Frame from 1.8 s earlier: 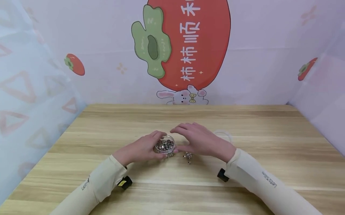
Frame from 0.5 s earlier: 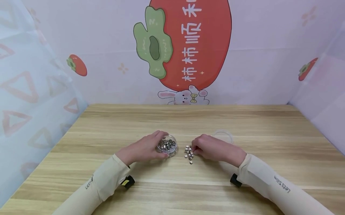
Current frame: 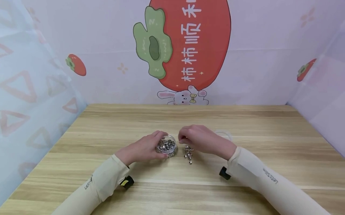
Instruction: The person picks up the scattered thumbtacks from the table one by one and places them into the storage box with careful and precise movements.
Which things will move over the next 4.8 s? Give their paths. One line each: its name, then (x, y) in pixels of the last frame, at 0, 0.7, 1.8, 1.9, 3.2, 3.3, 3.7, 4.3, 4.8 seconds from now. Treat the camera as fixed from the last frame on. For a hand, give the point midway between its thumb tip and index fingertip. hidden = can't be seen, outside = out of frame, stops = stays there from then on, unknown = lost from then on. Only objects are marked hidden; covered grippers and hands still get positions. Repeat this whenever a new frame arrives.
silver thumbtack: (190, 162) (190, 162) hidden hidden (179, 146) (173, 140) hidden hidden hidden
right hand: (178, 144) (162, 141) (189, 166) (189, 166) (180, 153) (175, 146) (163, 142) (175, 147) (191, 146)

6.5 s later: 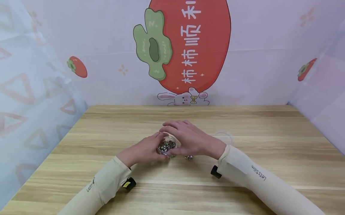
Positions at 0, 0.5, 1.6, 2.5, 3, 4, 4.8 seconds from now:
silver thumbtack: hidden hidden hidden hidden hidden (188, 154) (178, 143)
right hand: (161, 144) (173, 148) (189, 158) (164, 145) (168, 146) (188, 156) (177, 146)

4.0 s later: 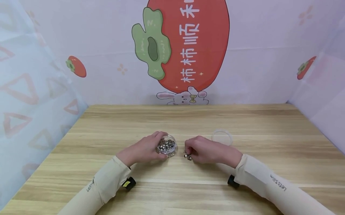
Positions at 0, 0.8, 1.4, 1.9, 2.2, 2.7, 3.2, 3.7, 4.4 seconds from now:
silver thumbtack: (187, 153) (177, 143) hidden hidden hidden hidden hidden hidden hidden
silver thumbtack: hidden hidden hidden hidden (190, 146) (192, 147) (174, 136) hidden hidden
right hand: (187, 155) (176, 145) (163, 143) (182, 139) (187, 142) (190, 148) (172, 139) (163, 139) (181, 142)

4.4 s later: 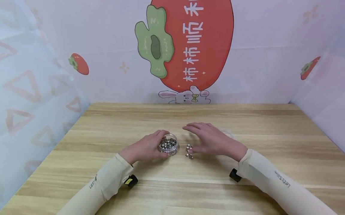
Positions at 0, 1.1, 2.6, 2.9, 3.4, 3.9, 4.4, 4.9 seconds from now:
silver thumbtack: (192, 157) (192, 157) (192, 157) (192, 157) (191, 158) (190, 158) (178, 143) hidden
right hand: (183, 141) (189, 150) (169, 146) (181, 151) (189, 159) (189, 161) (176, 147) (166, 139)

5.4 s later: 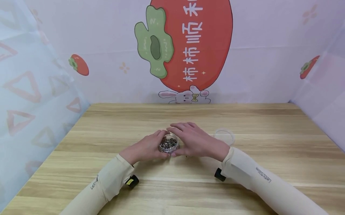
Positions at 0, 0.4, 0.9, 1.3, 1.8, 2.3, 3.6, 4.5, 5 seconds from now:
silver thumbtack: hidden hidden (184, 158) (184, 158) (170, 142) hidden hidden hidden hidden
silver thumbtack: hidden hidden hidden hidden hidden hidden (189, 154) (183, 144) (169, 138)
right hand: (166, 143) (175, 154) (183, 162) (183, 162) (171, 146) (163, 145) (187, 159) (182, 148) (164, 141)

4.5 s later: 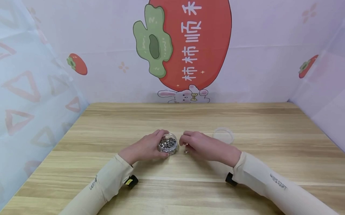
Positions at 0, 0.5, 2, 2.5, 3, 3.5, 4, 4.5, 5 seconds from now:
silver thumbtack: (182, 144) (168, 137) hidden hidden hidden hidden hidden hidden hidden
silver thumbtack: hidden hidden (187, 152) (186, 147) (172, 139) hidden hidden hidden hidden
right hand: (181, 148) (163, 140) (185, 154) (184, 150) (169, 142) (166, 145) (181, 145) (187, 151) (185, 150)

